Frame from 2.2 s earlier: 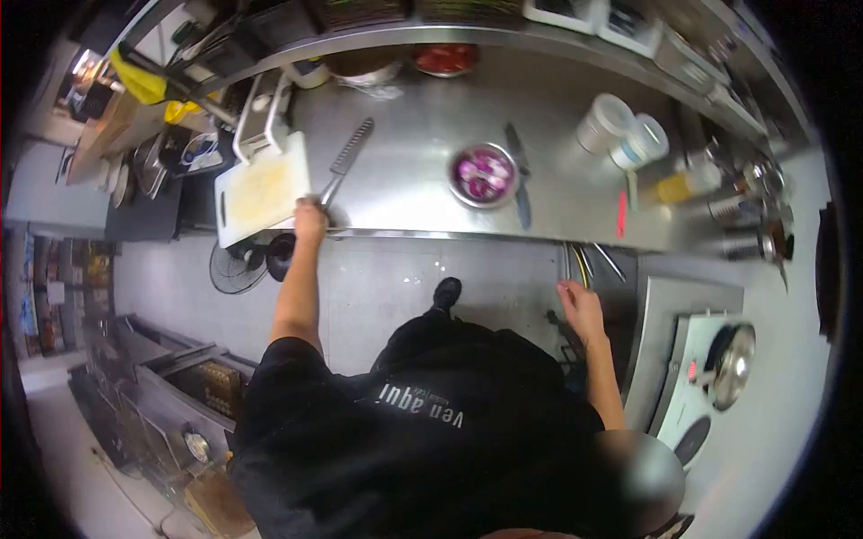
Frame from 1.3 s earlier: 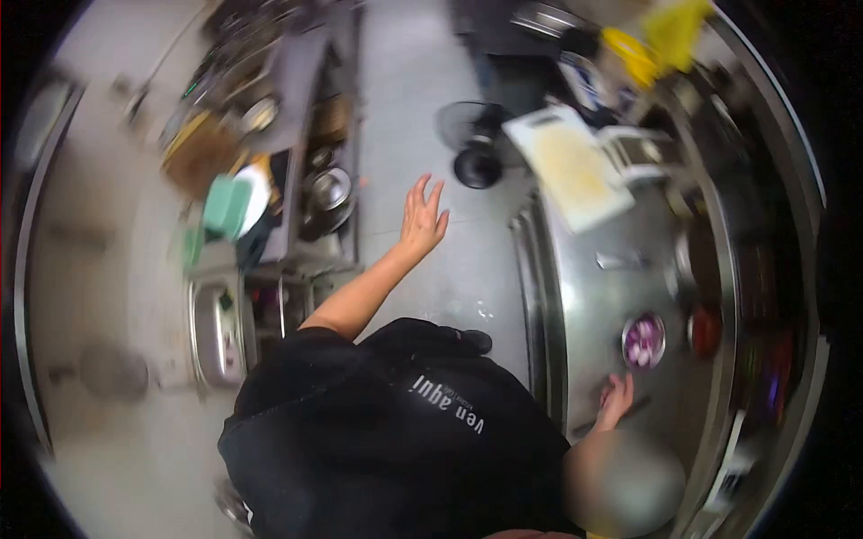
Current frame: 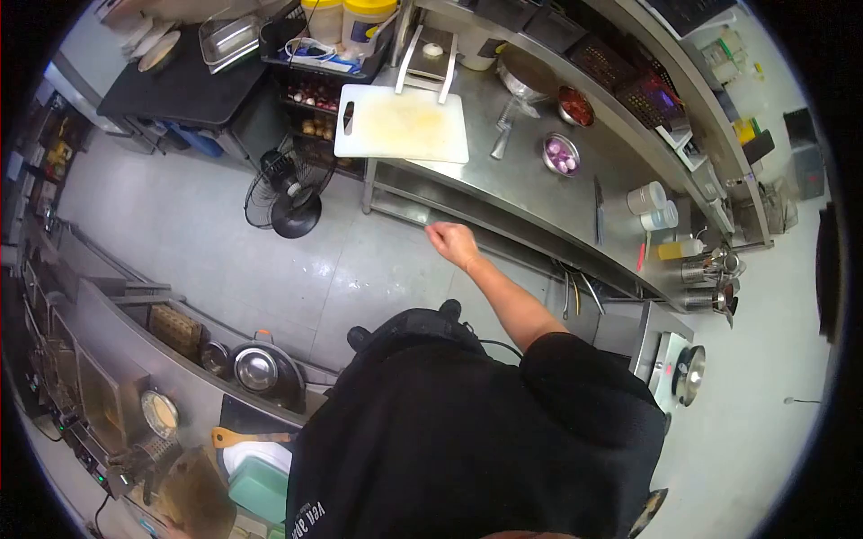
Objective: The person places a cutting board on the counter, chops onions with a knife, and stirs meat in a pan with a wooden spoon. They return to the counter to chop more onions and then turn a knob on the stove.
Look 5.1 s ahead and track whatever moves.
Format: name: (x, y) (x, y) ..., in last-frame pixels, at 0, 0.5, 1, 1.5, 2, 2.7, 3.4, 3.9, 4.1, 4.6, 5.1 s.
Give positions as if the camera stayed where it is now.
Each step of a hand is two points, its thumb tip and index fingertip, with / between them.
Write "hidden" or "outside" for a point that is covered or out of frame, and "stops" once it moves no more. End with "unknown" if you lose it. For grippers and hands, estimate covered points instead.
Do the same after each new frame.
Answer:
wooden cutting board: (193, 496) (161, 488) (567, 188) (596, 229) (596, 218) (587, 212) stops
blue-handled knife: (599, 212) (601, 205) (615, 243) (625, 263) (629, 234) (620, 223) (634, 236) (615, 221) (616, 215) (613, 225) (616, 230)
peeled red onion: hidden hidden hidden hidden hidden (569, 145) (608, 172) (600, 219) (609, 215) (600, 218) (603, 220)
left hand: (172, 507)/(157, 510) (156, 525)/(123, 516) (579, 163)/(552, 154) (602, 199)/(598, 180) (591, 221)/(598, 207) (572, 155)/(579, 144) (608, 169)/(607, 168) (599, 225)/(603, 220) (610, 215)/(612, 216) (601, 215)/(593, 207) (607, 213)/(597, 209)
right hand: (428, 228)/(432, 231) (600, 225)/(603, 219) (615, 254)/(610, 256) (622, 269)/(615, 273) (631, 245)/(631, 249) (627, 230)/(628, 228) (636, 251)/(634, 255) (618, 231)/(616, 233) (623, 228)/(618, 229) (621, 238)/(621, 240) (623, 242)/(622, 246)

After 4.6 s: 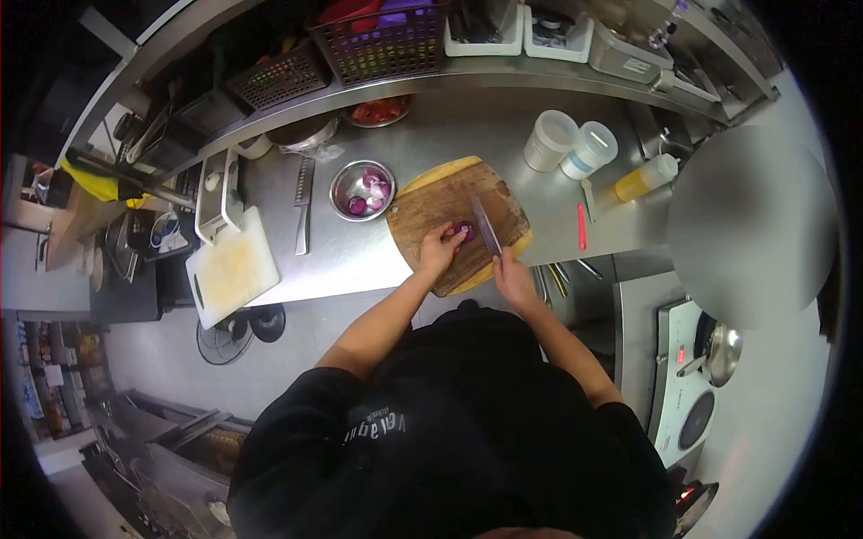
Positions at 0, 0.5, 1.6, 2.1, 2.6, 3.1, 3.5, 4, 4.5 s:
blue-handled knife: (488, 232) (489, 242) (469, 240) (466, 231) (466, 226) (470, 232) stops
peeled red onion: (465, 233) (469, 234) (455, 219) (454, 220) (451, 217) (443, 221) stops
left hand: (461, 231)/(452, 221) (467, 224)/(458, 221) (454, 212)/(450, 217) (452, 214)/(448, 218) (458, 218)/(449, 210) (444, 226)/(444, 206) (442, 224)/(446, 212) stops
right hand: (495, 255)/(503, 253) (493, 266)/(500, 266) (473, 259)/(482, 261) (469, 251)/(478, 250) (468, 243)/(477, 244) (477, 246)/(485, 247) stops

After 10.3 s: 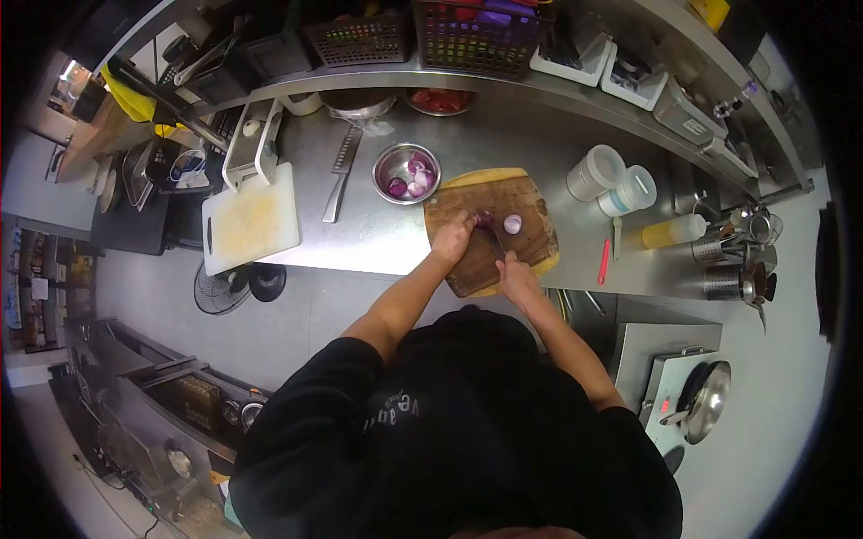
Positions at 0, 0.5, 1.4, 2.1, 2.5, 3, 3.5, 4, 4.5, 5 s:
blue-handled knife: (495, 241) (492, 246) (518, 222) (502, 235) (503, 233) (492, 230) (496, 235) (496, 235) (488, 233) (495, 237)
peeled red onion: (481, 220) (483, 215) (491, 231) (531, 229) (527, 221) (519, 214) (508, 215) (505, 215) (496, 213) (489, 214)
left hand: (473, 222)/(474, 220) (472, 225)/(473, 221) (486, 236)/(490, 219) (488, 232)/(488, 219) (485, 232)/(486, 218) (483, 229)/(486, 216) stops
right hand: (498, 259)/(509, 260) (494, 264)/(505, 266) (519, 246)/(528, 246) (504, 255)/(512, 257) (502, 249)/(510, 251) (493, 247)/(502, 250) (498, 256)/(507, 258) (499, 251)/(508, 255) (490, 249)/(500, 251) (497, 255)/(507, 257)

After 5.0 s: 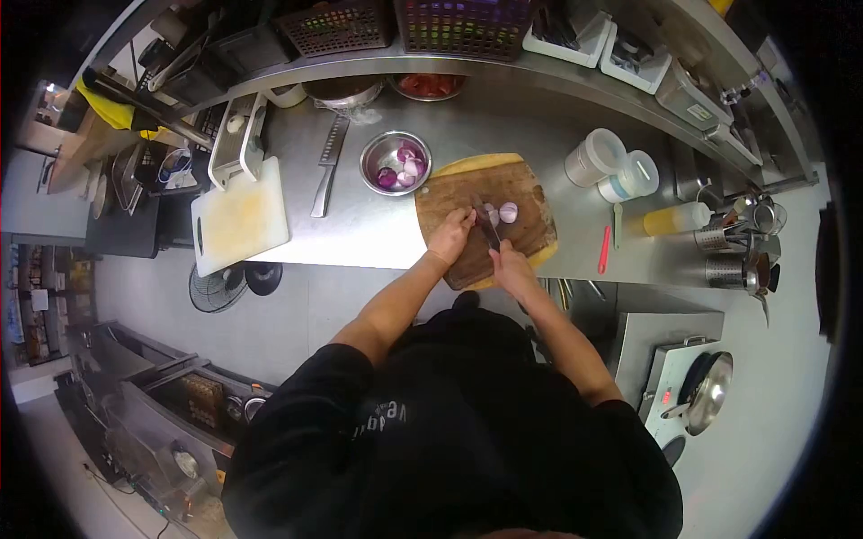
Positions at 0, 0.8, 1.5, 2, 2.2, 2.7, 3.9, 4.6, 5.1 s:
blue-handled knife: (489, 228) (492, 229) (490, 232) (483, 225) (485, 229) (457, 227) (499, 231) stops
peeled red onion: (477, 216) (488, 215) (502, 217) (515, 215) stops
red onion half: (508, 213) (508, 213) (508, 213) (508, 213) (508, 213) hidden (478, 215) stops
left hand: (472, 221)/(474, 211) (473, 218)/(477, 208) (473, 217)/(473, 211) (469, 218)/(468, 217) (467, 213)/(467, 211) (519, 207)/(523, 195) (476, 220)/(481, 205) stops
right hand: (492, 246)/(503, 248) (496, 249)/(505, 253) (493, 251)/(502, 256) (488, 242)/(496, 245) (494, 245)/(503, 246) (475, 258)/(479, 251) (505, 251)/(512, 252) (502, 246)/(511, 247) (499, 246)/(509, 247)

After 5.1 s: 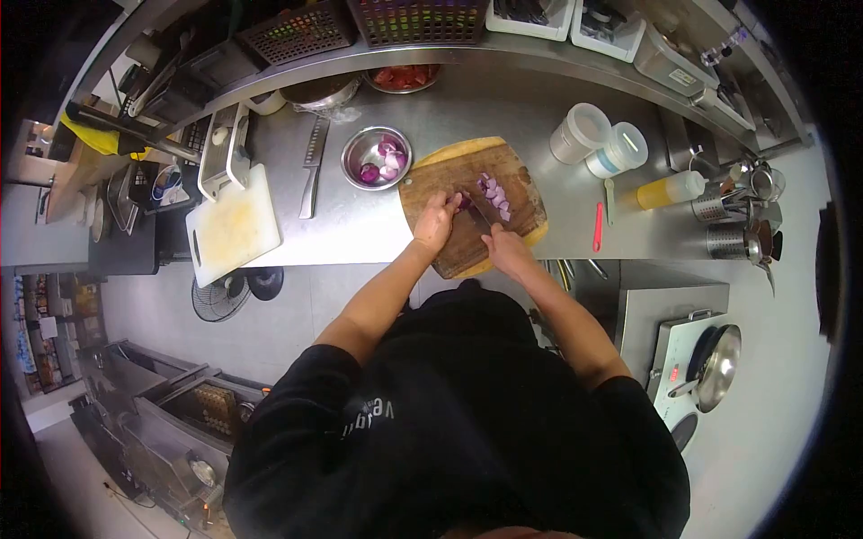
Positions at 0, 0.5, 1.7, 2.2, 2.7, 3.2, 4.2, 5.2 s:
blue-handled knife: (479, 217) (478, 218) (477, 224) (474, 221) (469, 226) (473, 226) (508, 191) (488, 210)
right hand: (485, 231)/(496, 231) (485, 234)/(496, 233) (483, 240)/(496, 239) (480, 240)/(493, 239) (473, 242)/(485, 240) (480, 243)/(492, 241) (516, 214)/(526, 216) (492, 230)/(501, 232)

